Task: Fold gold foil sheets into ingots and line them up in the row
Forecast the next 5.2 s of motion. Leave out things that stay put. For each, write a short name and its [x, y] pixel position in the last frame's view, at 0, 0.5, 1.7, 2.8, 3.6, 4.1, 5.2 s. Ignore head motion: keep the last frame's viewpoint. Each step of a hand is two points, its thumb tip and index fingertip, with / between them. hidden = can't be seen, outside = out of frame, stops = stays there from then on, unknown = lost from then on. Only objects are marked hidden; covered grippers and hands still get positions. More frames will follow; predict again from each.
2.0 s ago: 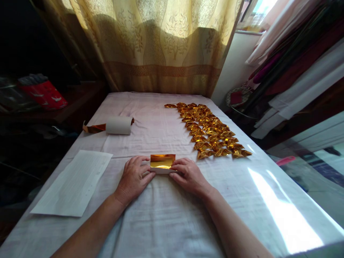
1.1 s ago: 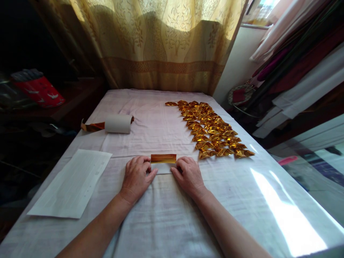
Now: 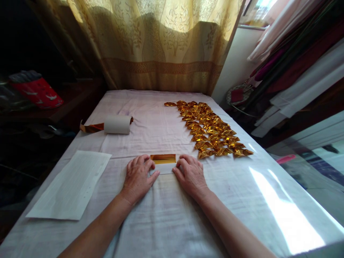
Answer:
left hand: [156, 171]/[153, 170] [152, 171]/[152, 167] [152, 168]/[150, 168] [162, 183]/[161, 167] [152, 166]/[155, 162] [165, 183]/[166, 169] [165, 184]/[166, 170]
right hand: [173, 168]/[176, 168] [175, 167]/[177, 167] [178, 167]/[175, 166] [176, 178]/[167, 167] [169, 165]/[167, 167] stops

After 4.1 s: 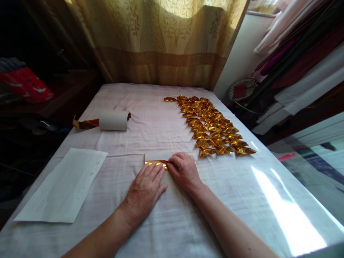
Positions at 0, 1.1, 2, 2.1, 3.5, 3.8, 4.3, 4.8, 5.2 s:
left hand: [164, 183]/[165, 168] [164, 184]/[166, 169] [149, 184]/[154, 171] [146, 184]/[151, 172] [162, 180]/[164, 177] [162, 177]/[161, 175] [158, 171]/[157, 171] [158, 167]/[154, 171] [157, 166]/[154, 169]
right hand: [168, 162]/[168, 164] [166, 164]/[169, 165] [171, 165]/[169, 163] [171, 165]/[169, 163] [169, 169]/[165, 162] [168, 172]/[163, 169] [164, 169]/[162, 170] [163, 166]/[163, 169] [163, 165]/[163, 169]

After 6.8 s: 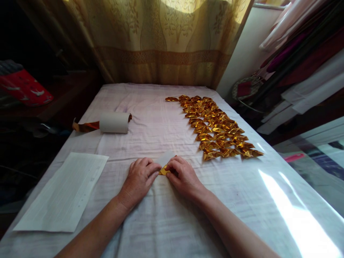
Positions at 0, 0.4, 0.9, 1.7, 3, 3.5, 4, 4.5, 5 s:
gold foil sheet with white backing: [163, 166] [167, 166] [168, 163] [161, 168] [159, 167] [159, 166] [159, 166] [159, 169] [157, 170]
left hand: [157, 171]/[160, 170] [164, 176]/[161, 172] [160, 167]/[159, 169] [156, 187]/[162, 177] [159, 188]/[164, 176] [159, 188]/[164, 176] [158, 189]/[163, 177] [151, 181]/[158, 173] [148, 176]/[151, 168]
right hand: [169, 172]/[166, 173] [183, 168]/[174, 164] [178, 166]/[173, 162] [167, 173]/[167, 174] [165, 170]/[168, 171] [169, 167]/[166, 168] [168, 166]/[166, 168] [163, 179]/[160, 174] [161, 179]/[162, 175]

